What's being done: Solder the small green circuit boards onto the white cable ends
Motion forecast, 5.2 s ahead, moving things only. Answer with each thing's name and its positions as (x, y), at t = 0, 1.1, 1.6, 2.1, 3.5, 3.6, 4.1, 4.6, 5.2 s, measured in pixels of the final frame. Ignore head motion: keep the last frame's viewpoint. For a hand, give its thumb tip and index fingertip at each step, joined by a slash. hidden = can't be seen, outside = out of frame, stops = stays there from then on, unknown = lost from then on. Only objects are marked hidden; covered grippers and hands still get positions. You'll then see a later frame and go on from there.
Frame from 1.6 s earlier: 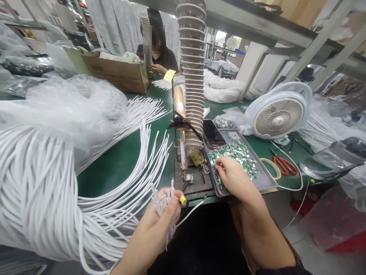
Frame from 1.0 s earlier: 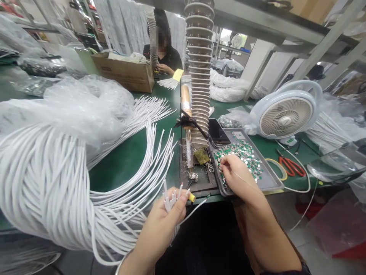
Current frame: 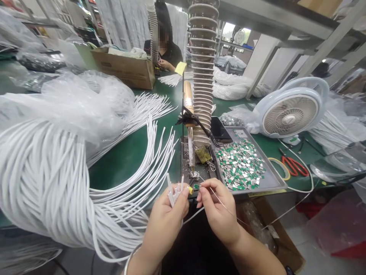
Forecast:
bunch of white cables: (176, 195) (173, 197) (173, 198) (171, 192) (175, 181) stops
thin solder wire: (230, 212) (227, 212) (226, 213) (228, 215) (220, 211) stops
small green circuit board: (196, 186) (195, 188) (195, 188) (192, 185) (196, 175) stops
left hand: (188, 187)/(189, 194) (193, 188)/(192, 188) (193, 190)/(191, 189) (190, 184)/(189, 186) (197, 175)/(194, 178) stops
right hand: (201, 189)/(200, 189) (198, 188)/(197, 191) (198, 189)/(197, 193) (207, 194)/(198, 184) (205, 189)/(196, 183) stops

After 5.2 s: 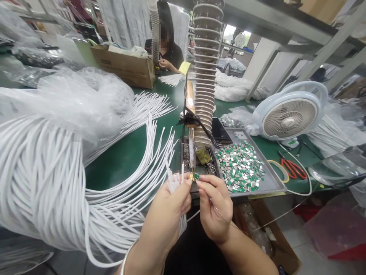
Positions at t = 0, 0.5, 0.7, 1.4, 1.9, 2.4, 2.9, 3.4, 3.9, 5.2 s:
bunch of white cables: (174, 183) (175, 188) (174, 192) (173, 190) (175, 184) (174, 182) (174, 183) (174, 186) (177, 207) (173, 195)
thin solder wire: (221, 215) (223, 216) (220, 214) (222, 210) (224, 208) (222, 205) (222, 206) (222, 208) (228, 222) (253, 180)
small green circuit board: (196, 176) (195, 181) (195, 185) (193, 183) (194, 177) (194, 175) (194, 175) (194, 179) (197, 194) hidden
left hand: (196, 178)/(193, 180) (196, 182)/(192, 183) (196, 186)/(191, 188) (190, 187)/(190, 192) (191, 180)/(192, 184) (191, 178)/(192, 181) (190, 179)/(190, 182) (190, 182)/(190, 187) (191, 200)/(194, 212) (186, 195)/(186, 194)
right hand: (205, 190)/(196, 184) (207, 194)/(198, 186) (207, 193)/(198, 184) (209, 192)/(208, 179) (206, 188)/(197, 187) (204, 186)/(195, 184) (203, 186)/(195, 184) (206, 190)/(196, 186) (213, 205)/(203, 200) (231, 164)/(226, 167)

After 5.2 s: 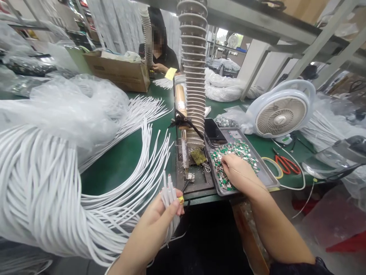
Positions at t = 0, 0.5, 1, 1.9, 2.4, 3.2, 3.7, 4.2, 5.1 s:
bunch of white cables: (169, 196) (168, 194) (170, 191) (174, 191) (174, 193) (172, 189) (172, 188) (172, 185) (171, 183)
thin solder wire: (247, 178) (245, 178) (223, 209) (218, 209) (217, 210) (219, 216) (217, 209) stops
small green circuit board: hidden (221, 161) (201, 190) (191, 184) (191, 185) (190, 182) (190, 181) (190, 179) (190, 177)
left hand: (181, 196)/(182, 195) (182, 192)/(182, 192) (184, 187)/(184, 191) (189, 186)/(188, 182) (188, 189)/(188, 185) (187, 185)/(186, 182) (187, 185)/(187, 182) (188, 181)/(186, 181) (187, 181)/(185, 179)
right hand: (226, 163)/(222, 167) (225, 167)/(219, 165) (205, 191)/(201, 190) (194, 185)/(192, 186) (194, 186)/(192, 189) (208, 198)/(203, 183) (204, 195)/(195, 191) (202, 192)/(193, 189) (201, 191)/(192, 186)

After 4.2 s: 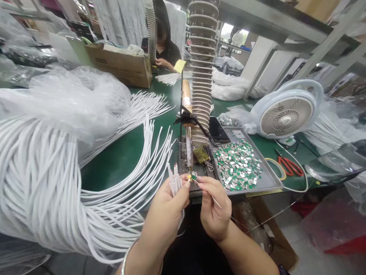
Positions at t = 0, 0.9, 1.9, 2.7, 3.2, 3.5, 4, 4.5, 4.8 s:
thin solder wire: (221, 208) (221, 207) (220, 207) (219, 209) (214, 214) (223, 206) (221, 201) stops
left hand: (191, 180)/(189, 180) (191, 179)/(188, 178) (192, 179)/(190, 176) (191, 188)/(189, 184) (193, 190)/(192, 190) (191, 186)/(191, 185) (191, 180)/(190, 177) (189, 178)/(189, 175) (188, 178)/(188, 176)
right hand: (206, 192)/(197, 188) (205, 190)/(196, 185) (204, 189)/(195, 184) (206, 192)/(197, 185) (202, 192)/(192, 189) (209, 190)/(204, 179) (205, 188)/(197, 185) (204, 185)/(195, 181) (204, 185)/(195, 181)

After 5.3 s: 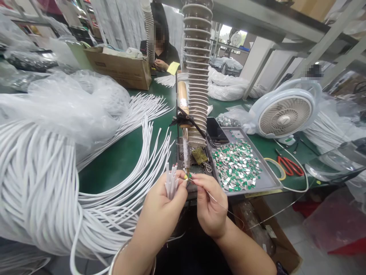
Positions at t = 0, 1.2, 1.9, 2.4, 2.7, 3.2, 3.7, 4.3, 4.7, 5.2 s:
bunch of white cables: (171, 183) (166, 194) (163, 186) (164, 191) (160, 190) (154, 191) (162, 186) (169, 192) (171, 192) (173, 195)
thin solder wire: (218, 202) (257, 203) (242, 175) (255, 186) (250, 190) (249, 192) (255, 195) (237, 210) (227, 206) (222, 205)
small green circuit board: hidden hidden hidden (231, 169) (229, 172) (229, 177) (231, 177) (208, 190) (195, 185) (191, 185)
left hand: (185, 180)/(186, 177) (177, 190)/(182, 194) (177, 184)/(177, 189) (178, 182)/(175, 186) (173, 180)/(171, 186) (160, 179)/(163, 173) (175, 177)/(173, 183) (184, 183)/(183, 187) (186, 185)/(186, 186) (189, 189)/(188, 186)
right hand: (201, 187)/(191, 184) (237, 185)/(226, 181) (223, 163)/(218, 164) (235, 171)/(228, 169) (232, 175)/(225, 173) (231, 177)/(225, 179) (233, 177)/(229, 179) (213, 190)/(210, 192) (202, 186)/(199, 188) (196, 185)/(194, 187)

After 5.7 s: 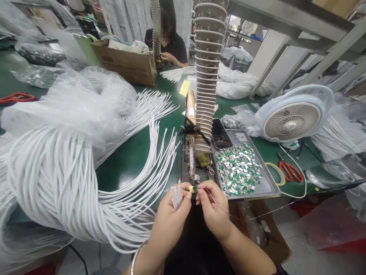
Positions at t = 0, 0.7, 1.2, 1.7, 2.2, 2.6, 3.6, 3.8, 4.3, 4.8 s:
bunch of white cables: (177, 196) (176, 191) (176, 190) (177, 190) (178, 192) (178, 196) (178, 192) (178, 191) (177, 187) (176, 186)
left hand: (195, 193)/(191, 192) (194, 188)/(190, 187) (192, 186)/(191, 185) (191, 186)/(190, 185) (191, 188)/(190, 186) (192, 192)/(193, 194) (194, 193)/(194, 199) (192, 190)/(193, 197) (192, 186)/(191, 191) (191, 186)/(191, 190)
right hand: (201, 190)/(197, 191) (209, 195)/(199, 192) (206, 194)/(196, 191) (206, 194)/(196, 191) (206, 196)/(197, 192) (205, 195)/(198, 191) (209, 193)/(202, 183) (210, 191)/(203, 185) (207, 191)/(198, 189) (206, 190)/(197, 189)

